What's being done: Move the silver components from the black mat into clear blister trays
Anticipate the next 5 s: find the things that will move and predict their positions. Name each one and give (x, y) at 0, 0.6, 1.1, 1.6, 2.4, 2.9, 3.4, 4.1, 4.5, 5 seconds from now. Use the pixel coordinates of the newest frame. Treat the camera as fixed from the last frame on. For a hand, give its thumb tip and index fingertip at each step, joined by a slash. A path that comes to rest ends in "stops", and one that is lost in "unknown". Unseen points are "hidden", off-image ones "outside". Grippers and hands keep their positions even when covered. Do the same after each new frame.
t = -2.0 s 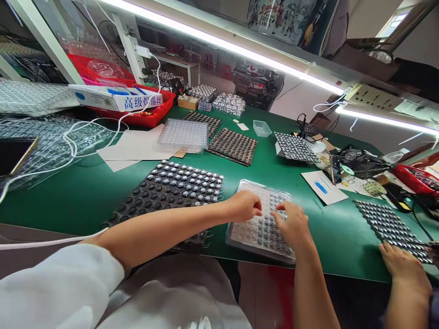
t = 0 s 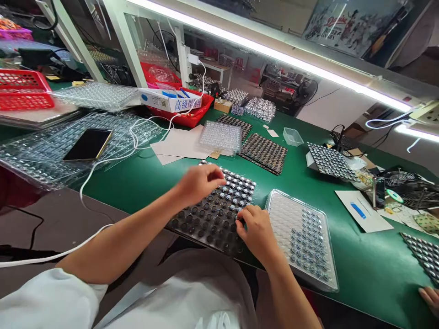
small round silver component: (224, 181) (286, 197) (299, 225) hidden hidden hidden hidden hidden hidden hidden
small round silver component: (239, 218) (303, 227) (310, 232) hidden hidden hidden hidden hidden hidden hidden
small round silver component: hidden hidden hidden hidden (239, 206) (241, 206) (297, 220) (306, 220) hidden hidden
left hand: (227, 182)/(223, 182) (288, 201)/(285, 198) (299, 226)/(296, 225) (294, 221)/(292, 213) (234, 211)/(231, 210) (233, 211)/(228, 210) (234, 208)/(233, 210) stops
right hand: (240, 221)/(239, 219) (303, 227)/(298, 228) (320, 243)/(307, 231) (305, 243)/(302, 230) (241, 211)/(239, 210) (243, 209)/(243, 213) (297, 220)/(292, 220) (319, 236)/(305, 220) (305, 251)/(301, 236) (303, 256)/(301, 240)

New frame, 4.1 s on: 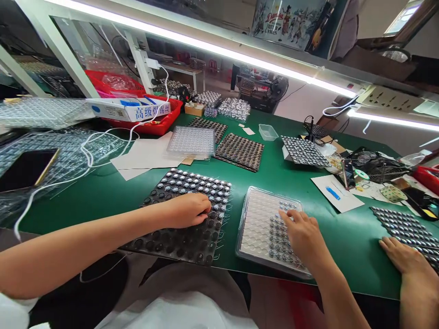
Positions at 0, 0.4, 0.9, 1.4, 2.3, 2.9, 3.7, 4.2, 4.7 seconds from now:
small round silver component: (208, 214) (209, 213) (208, 212) (273, 214) hidden hidden hidden hidden hidden
small round silver component: hidden hidden hidden hidden hidden hidden hidden (247, 203) (271, 201)
small round silver component: hidden hidden hidden hidden hidden hidden hidden (293, 214) (278, 209)
left hand: (204, 215)/(207, 215) (203, 217)/(206, 215) (202, 216)/(205, 216) (271, 214)/(274, 215) (228, 204)/(232, 202) (213, 205)/(208, 209) (214, 206)/(208, 208) (245, 205)/(245, 204) (271, 202)/(271, 202)
right hand: (294, 225)/(280, 212) (280, 243)/(276, 229) (278, 249)/(275, 234) (295, 245)/(293, 232) (262, 235)/(260, 224) unknown

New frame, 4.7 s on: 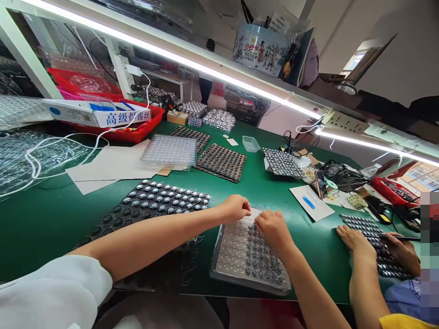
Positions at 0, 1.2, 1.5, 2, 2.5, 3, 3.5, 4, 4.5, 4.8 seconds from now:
small round silver component: hidden (180, 218) (186, 220) (183, 214) (248, 208) (254, 215) hidden hidden hidden hidden
small round silver component: hidden hidden (197, 222) (239, 218) (258, 214) (265, 213) hidden hidden hidden hidden
small round silver component: hidden hidden hidden hidden hidden hidden hidden (163, 216) (162, 217) (200, 201)
small round silver component: hidden hidden hidden hidden hidden hidden hidden (171, 218) (195, 222) (263, 209)
left hand: (249, 214)/(249, 214) (179, 219)/(182, 217) (183, 226)/(184, 223) (186, 215)/(183, 216) (248, 210)/(247, 210) (253, 218)/(251, 214) (191, 204)/(192, 204) (164, 220)/(165, 218) (162, 218)/(161, 220) (199, 204)/(199, 205)
right hand: (258, 222)/(258, 226) (209, 226)/(208, 227) (198, 221)/(202, 227) (241, 218)/(242, 222) (259, 216)/(260, 220) (267, 213)/(267, 215) (232, 224)/(231, 226) (172, 219)/(176, 220) (198, 222)/(200, 224) (265, 209)/(265, 214)

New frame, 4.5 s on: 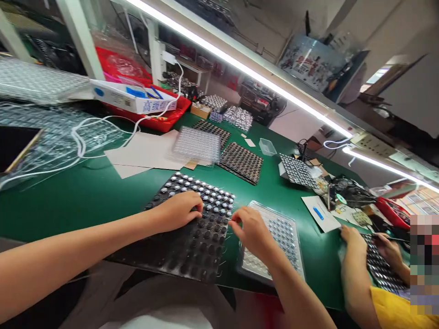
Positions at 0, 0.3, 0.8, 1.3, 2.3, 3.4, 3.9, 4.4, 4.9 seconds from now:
small round silver component: (200, 212) (234, 202) (273, 213) hidden hidden hidden hidden hidden hidden
small round silver component: (230, 221) (285, 215) (281, 216) hidden hidden hidden hidden hidden hidden
small round silver component: hidden hidden hidden hidden (169, 190) (151, 175) (180, 174) (194, 173) (257, 204)
small round silver component: hidden hidden hidden hidden (192, 200) hidden hidden hidden (268, 214)
left hand: (201, 213)/(199, 214) (235, 205)/(233, 205) (272, 215)/(270, 214) (272, 212)/(272, 203) (167, 193)/(171, 191) (154, 177)/(153, 176) (184, 177)/(181, 174) (197, 176)/(193, 174) (259, 206)/(255, 204)
right hand: (233, 221)/(234, 223) (287, 216)/(285, 220) (282, 217)/(283, 217) (286, 223)/(286, 222) (194, 201)/(192, 201) (169, 193)/(175, 193) (173, 195)/(175, 197) (204, 206)/(206, 208) (269, 214)/(270, 218)

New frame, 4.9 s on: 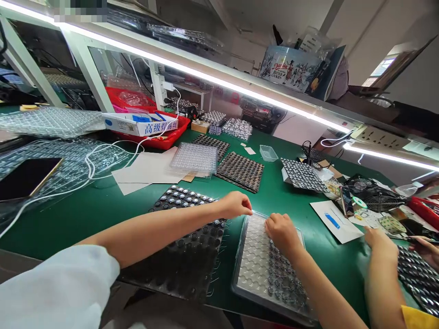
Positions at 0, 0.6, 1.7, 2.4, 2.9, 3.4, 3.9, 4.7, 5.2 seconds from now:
small round silver component: (251, 212) (265, 223) hidden hidden hidden hidden hidden hidden hidden
small round silver component: (267, 223) (287, 231) hidden hidden hidden hidden hidden hidden hidden
small round silver component: hidden hidden (162, 196) (163, 194) (174, 185) (251, 210) (256, 219) hidden hidden
small round silver component: hidden hidden (183, 210) (173, 211) (271, 222) (259, 220) (277, 231) hidden hidden
left hand: (253, 214)/(250, 212) (262, 223)/(261, 221) (161, 200)/(165, 198) (162, 197)/(162, 199) (176, 187)/(175, 188) (250, 212)/(249, 212) (253, 220)/(253, 217) (172, 196)/(173, 195) (171, 201)/(169, 203)
right hand: (268, 223)/(270, 228) (290, 239)/(286, 230) (182, 210)/(183, 210) (174, 210)/(175, 213) (271, 222)/(270, 225) (265, 225)/(260, 224) (280, 238)/(275, 232) (209, 212)/(208, 211) (177, 202)/(181, 204)

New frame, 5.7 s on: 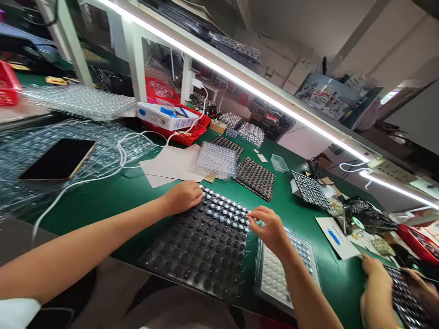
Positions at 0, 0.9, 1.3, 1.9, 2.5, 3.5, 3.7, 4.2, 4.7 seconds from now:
small round silver component: (202, 193) (285, 234) hidden hidden hidden hidden hidden hidden hidden
small round silver component: (248, 216) (295, 244) hidden hidden hidden hidden hidden hidden hidden
small round silver component: hidden hidden hidden (198, 190) (198, 187) (275, 225) (273, 227) hidden hidden
small round silver component: hidden hidden hidden (210, 198) (226, 207) (285, 238) (290, 240) hidden hidden
left hand: (203, 195)/(200, 199) (277, 238)/(277, 239) (272, 251)/(276, 238) (198, 193)/(200, 192) (197, 190)/(194, 193) (270, 233)/(267, 234) (271, 245)/(270, 236) (207, 187)/(209, 182) (205, 184)/(204, 186)
right hand: (252, 218)/(248, 219) (300, 252)/(293, 244) (291, 251)/(286, 243) (211, 199)/(211, 199) (230, 210)/(227, 212) (289, 245)/(283, 241) (293, 247)/(287, 242) (244, 208)/(241, 205) (212, 190)/(213, 193)

